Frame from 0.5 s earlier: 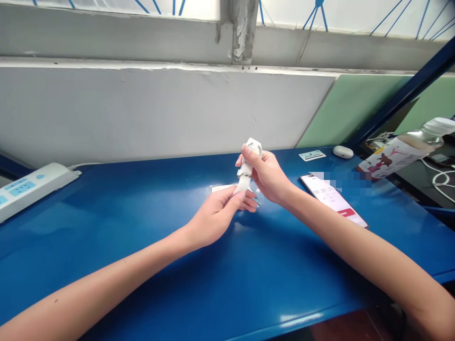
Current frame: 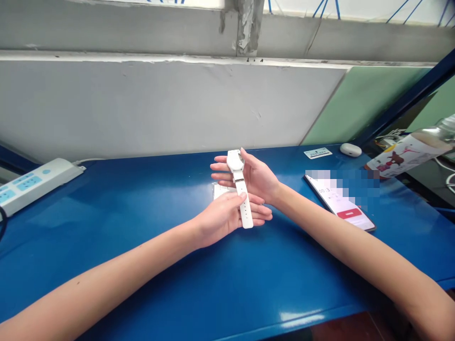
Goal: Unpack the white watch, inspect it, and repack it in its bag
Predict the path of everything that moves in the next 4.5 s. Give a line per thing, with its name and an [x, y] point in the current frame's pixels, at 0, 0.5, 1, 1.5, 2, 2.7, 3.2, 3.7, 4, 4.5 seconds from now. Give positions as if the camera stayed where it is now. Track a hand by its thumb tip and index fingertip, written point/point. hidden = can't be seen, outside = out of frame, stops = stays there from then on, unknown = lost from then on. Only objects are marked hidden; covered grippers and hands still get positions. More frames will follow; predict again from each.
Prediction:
white wristwatch: [237, 173] [240, 172] [241, 173] [240, 171] [245, 172] [241, 173] [243, 173] [251, 159] [241, 161] [239, 170]
left hand: [252, 193]/[263, 203] [250, 194]/[262, 202] [249, 190]/[262, 202] [248, 189]/[259, 199] [249, 191]/[253, 193] [253, 195]/[260, 196] [254, 196]/[261, 196] [238, 172]/[251, 172] [247, 180]/[250, 174] [251, 180]/[258, 192]
right hand: [240, 149]/[218, 159] [245, 149]/[221, 160] [245, 147]/[221, 163] [245, 148]/[222, 161] [240, 142]/[233, 159] [234, 157]/[220, 161] [237, 158]/[223, 158] [256, 132]/[251, 138] [243, 140]/[237, 153] [234, 152]/[231, 161]

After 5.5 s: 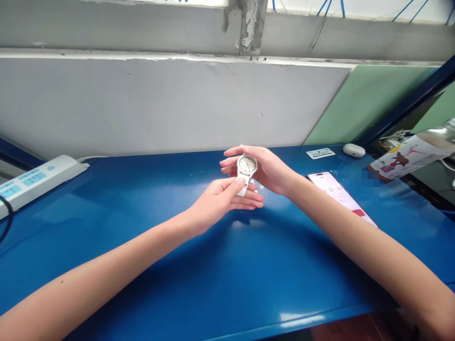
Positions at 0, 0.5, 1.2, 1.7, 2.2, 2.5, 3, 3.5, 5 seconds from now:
white wristwatch: [246, 170] [249, 178] [263, 183] [261, 187] [260, 190] [250, 191] hidden hidden hidden
left hand: [256, 176]/[260, 190] [242, 189]/[246, 189] [244, 205]/[241, 180] [243, 202]/[241, 182] [243, 203]/[242, 184] [243, 204]/[245, 185] [243, 205]/[243, 186] [243, 204]/[245, 184] [243, 209]/[243, 185]
right hand: [239, 144]/[227, 154] [261, 170]/[249, 172] [273, 172]/[270, 178] [266, 181]/[263, 182] [276, 179]/[269, 179] [266, 191]/[256, 184] [264, 195]/[258, 197] [265, 200]/[250, 197] [256, 201]/[248, 192]

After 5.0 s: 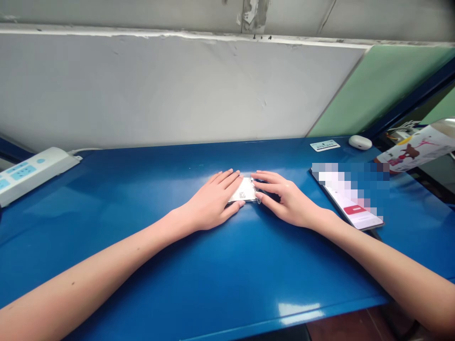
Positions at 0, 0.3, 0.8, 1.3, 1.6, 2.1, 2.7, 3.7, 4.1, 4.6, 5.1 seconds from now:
white wristwatch: hidden hidden hidden hidden hidden [266, 175] [253, 196] [251, 194] stops
clear plastic bag with white card: [242, 189] [243, 190] [242, 190] [244, 189] [248, 189] [260, 182] [256, 202] [252, 198] stops
left hand: [243, 204]/[244, 179] [244, 203]/[244, 179] [244, 202]/[245, 180] [244, 203]/[245, 181] [243, 202]/[251, 180] [241, 199]/[247, 178] [250, 222]/[249, 178] stops
right hand: [258, 196]/[249, 187] [257, 199]/[247, 188] [255, 200]/[250, 190] [262, 188]/[251, 181] [265, 186]/[252, 178] [281, 160]/[279, 168] [263, 179]/[257, 184] [257, 224]/[251, 173] [263, 223]/[257, 171] stops

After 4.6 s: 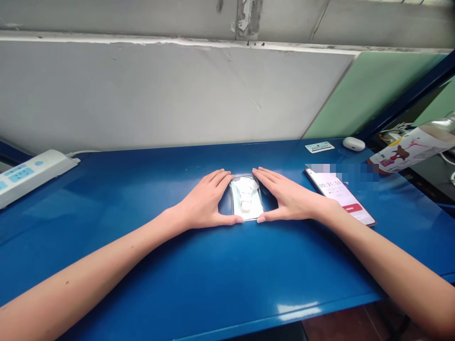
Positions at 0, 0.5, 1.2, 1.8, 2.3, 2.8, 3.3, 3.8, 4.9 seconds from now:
clear plastic bag with white card: [247, 198] [247, 198] [241, 189] [240, 192] [239, 192] [239, 190] [245, 186] [242, 190] [242, 192]
left hand: [242, 224]/[235, 178] [243, 223]/[236, 179] [228, 190]/[229, 176] [231, 210]/[231, 179] [232, 211]/[233, 179] [231, 201]/[233, 179] [228, 201]/[227, 156] [229, 206]/[232, 178] [232, 209]/[232, 181]
right hand: [258, 224]/[250, 172] [259, 223]/[252, 171] [259, 191]/[251, 178] [258, 206]/[250, 173] [257, 206]/[250, 173] [259, 201]/[248, 184] [262, 179]/[258, 173] [260, 198]/[254, 173] [260, 208]/[253, 174]

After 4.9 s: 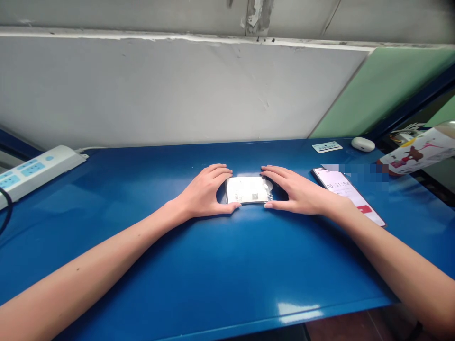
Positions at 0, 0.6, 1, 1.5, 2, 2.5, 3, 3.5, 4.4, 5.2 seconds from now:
left hand: [238, 207]/[238, 180] [239, 208]/[241, 179] [238, 207]/[241, 181] [237, 206]/[243, 183] [233, 199]/[238, 177] [237, 199]/[237, 176] [240, 204]/[239, 179] stops
right hand: [266, 207]/[259, 173] [257, 200]/[252, 177] [263, 187]/[251, 177] [268, 183]/[250, 176] [268, 186]/[260, 187] [262, 191]/[257, 181] [261, 196]/[258, 189] [261, 193]/[260, 192] [269, 189]/[265, 184] [264, 193]/[265, 185]

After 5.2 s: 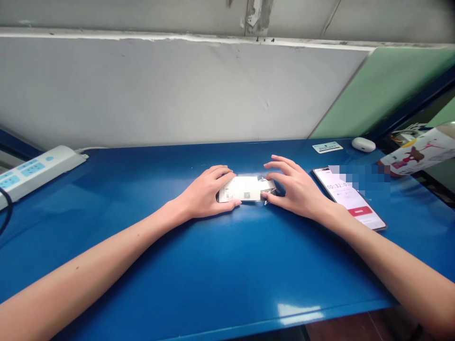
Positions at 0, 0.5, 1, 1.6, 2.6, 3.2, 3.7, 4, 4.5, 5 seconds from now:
white wristwatch: [266, 187] [269, 185] [267, 184] [275, 162] [271, 168] [272, 177] [263, 160] [241, 158] [245, 162] [244, 167]
left hand: [239, 204]/[238, 180] [239, 202]/[237, 179] [239, 202]/[237, 179] [237, 200]/[235, 177] [243, 191]/[237, 155] [250, 196]/[254, 185] [267, 192]/[272, 208] [262, 170]/[273, 189] [260, 180]/[274, 192] [257, 179]/[269, 200]
right hand: [264, 194]/[265, 185] [266, 193]/[264, 181] [264, 191]/[260, 182] [286, 162]/[279, 152] [284, 172]/[275, 159] [270, 183]/[277, 171] [245, 159]/[261, 167] [248, 139]/[243, 160] [245, 138]/[228, 150] [235, 152]/[218, 156]

